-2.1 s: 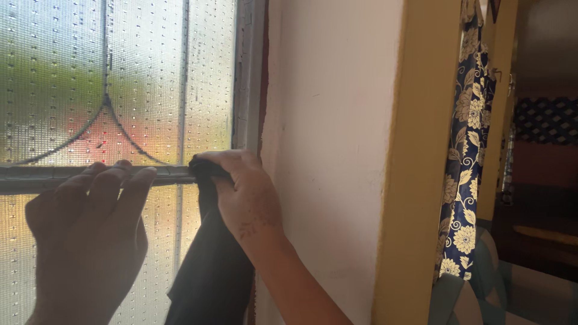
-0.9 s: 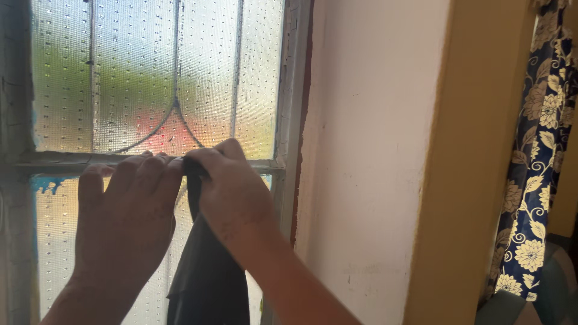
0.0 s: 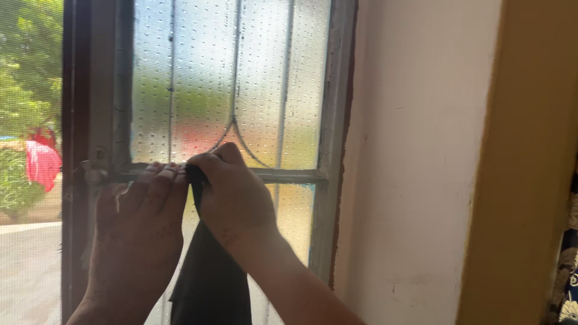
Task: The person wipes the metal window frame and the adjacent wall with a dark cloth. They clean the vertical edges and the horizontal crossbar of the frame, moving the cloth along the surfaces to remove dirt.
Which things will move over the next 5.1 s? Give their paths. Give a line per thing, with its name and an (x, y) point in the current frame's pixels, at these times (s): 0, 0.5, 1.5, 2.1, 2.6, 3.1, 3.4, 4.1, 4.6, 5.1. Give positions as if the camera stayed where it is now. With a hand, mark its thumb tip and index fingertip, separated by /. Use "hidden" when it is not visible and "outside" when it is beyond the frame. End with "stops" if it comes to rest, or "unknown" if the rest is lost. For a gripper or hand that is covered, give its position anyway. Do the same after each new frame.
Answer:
dark cloth: (210, 266) (177, 268) (113, 256) (107, 289) (109, 307) outside outside (143, 315) (139, 278) (121, 235)
metal window lever handle: (91, 206) (91, 206) (91, 206) (91, 206) (91, 206) (91, 206) (91, 206) (91, 206) (91, 206) (68, 234)
left hand: (168, 212)/(180, 171) (113, 231)/(135, 179) (78, 255)/(88, 218) (53, 259)/(64, 232) (62, 262)/(70, 240) (56, 262)/(66, 240) (60, 272)/(54, 240) (121, 305)/(112, 294) (144, 249)/(117, 200) (145, 230)/(130, 204)
right hand: (200, 179)/(192, 167) (147, 182)/(140, 169) (98, 156)/(108, 137) (74, 171)/(82, 151) (72, 161)/(78, 147) (78, 211)/(70, 184) (85, 248)/(78, 227) (148, 220)/(155, 199) (163, 235)/(146, 246) (200, 187)/(193, 153)

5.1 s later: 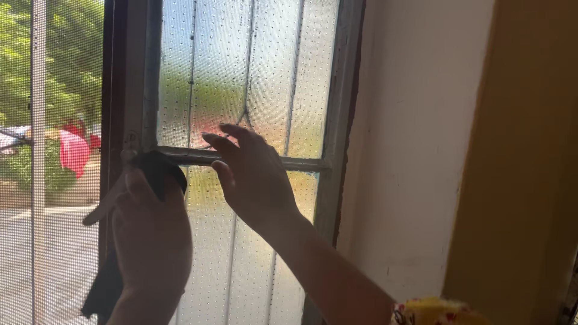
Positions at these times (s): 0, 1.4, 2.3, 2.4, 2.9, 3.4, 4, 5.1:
dark cloth: (149, 203) (164, 211) (146, 230) (147, 228) (135, 238) (108, 271) (133, 264) (134, 282)
metal window lever handle: (108, 199) (119, 197) (92, 195) (94, 192) (94, 191) (95, 190) (82, 184) (128, 194)
left hand: (168, 201)/(156, 179) (155, 225)/(161, 191) (134, 218)/(132, 179) (138, 216)/(127, 185) (128, 223)/(112, 190) (112, 272)/(92, 242) (131, 241)/(123, 217) (136, 273)/(149, 245)
right hand: (214, 164)/(208, 136) (232, 162)/(220, 155) (187, 170)/(152, 153) (180, 178)/(149, 157) (148, 170)/(126, 144) (132, 173)/(134, 146) (135, 174)/(130, 150) (173, 252)/(156, 213)

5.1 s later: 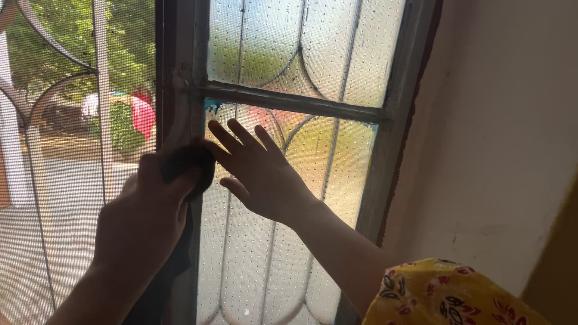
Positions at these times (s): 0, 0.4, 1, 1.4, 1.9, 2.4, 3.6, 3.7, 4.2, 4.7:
dark cloth: (183, 203) (189, 223) (182, 232) (181, 260) (183, 263) (184, 256) (190, 269) (189, 270) (189, 253) (177, 266)
left hand: (186, 196)/(197, 170) (187, 212)/(201, 190) (184, 215)/(194, 188) (176, 264)/(188, 235) (176, 253)/(179, 226) (176, 240)/(171, 212) (188, 269)/(191, 247) (186, 269)/(186, 250) (185, 251)/(183, 226) (170, 249)/(175, 224)
right hand: (220, 183)/(204, 140) (217, 202)/(202, 147) (212, 204)/(210, 157) (211, 205)/(194, 170) (214, 202)/(193, 177) (220, 204)/(195, 195) (201, 238)/(212, 216) (201, 239)/(209, 217) (208, 233)/(208, 223) (215, 226)/(212, 216)

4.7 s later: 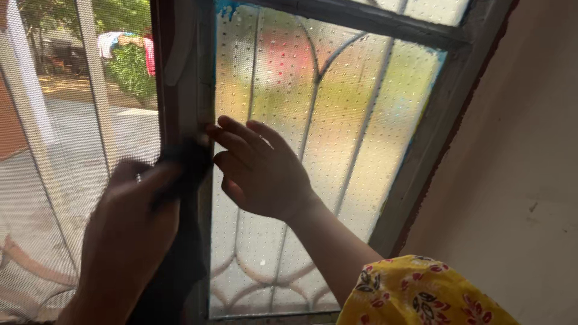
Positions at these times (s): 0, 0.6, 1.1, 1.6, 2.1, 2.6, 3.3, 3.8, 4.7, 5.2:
dark cloth: (181, 217) (193, 220) (191, 216) (190, 218) (191, 249) (198, 203) (216, 261) (225, 281) (217, 305) (219, 289)
left hand: (171, 196)/(178, 167) (212, 213)/(184, 206) (209, 198)/(160, 188) (208, 199)/(159, 192) (208, 229)/(163, 226) (214, 177)/(163, 167) (219, 226)/(186, 227) (222, 241)/(192, 242) (212, 277)/(185, 297) (212, 251)/(184, 267)
right hand: (226, 173)/(223, 161) (223, 177)/(219, 163) (223, 173)/(219, 162) (224, 173)/(221, 162) (221, 174)/(213, 160) (240, 193)/(218, 167) (240, 259)/(221, 229) (243, 246)/(223, 233) (244, 265)/(226, 274) (252, 263)/(231, 268)

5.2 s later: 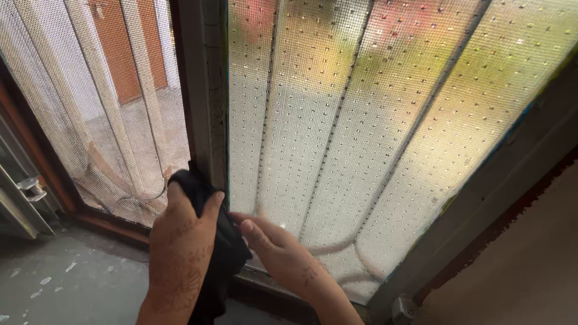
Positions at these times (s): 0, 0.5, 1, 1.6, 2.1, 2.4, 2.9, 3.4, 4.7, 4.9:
dark cloth: (217, 239) (219, 253) (215, 251) (221, 261) (215, 245) (225, 265) (231, 299) (232, 306) (225, 296) (220, 270)
left hand: (216, 198)/(189, 206) (220, 212)/(190, 218) (219, 204)/(190, 204) (224, 235)/(194, 236) (223, 209)/(197, 211) (230, 227)/(203, 231) (229, 266)/(205, 277) (234, 265)/(206, 278) (229, 252)/(198, 252) (225, 228)/(198, 235)
right hand: (248, 223)/(236, 222) (247, 222)/(233, 219) (242, 214)/(226, 206) (235, 235)/(227, 238) (239, 243)/(228, 239) (244, 258)/(238, 248) (250, 269)/(242, 263) (254, 271)/(243, 259) (245, 280)/(235, 257) (244, 283)/(236, 257)

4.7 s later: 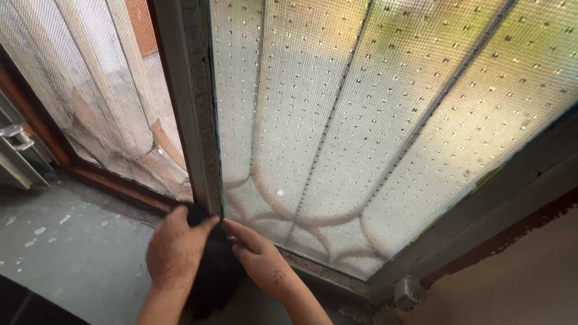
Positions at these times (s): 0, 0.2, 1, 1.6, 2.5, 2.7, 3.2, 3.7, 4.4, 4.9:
dark cloth: (212, 262) (204, 235) (215, 260) (207, 238) (205, 236) (209, 236) (212, 266) (200, 232) (215, 260) (210, 242)
left hand: (218, 216)/(186, 214) (210, 191)/(181, 196) (215, 220)/(190, 226) (215, 198)/(182, 202) (212, 191)/(183, 202) (218, 196)/(180, 202) (216, 228)/(193, 231) (205, 189)/(184, 192) (214, 227)/(190, 230) (213, 199)/(184, 207)

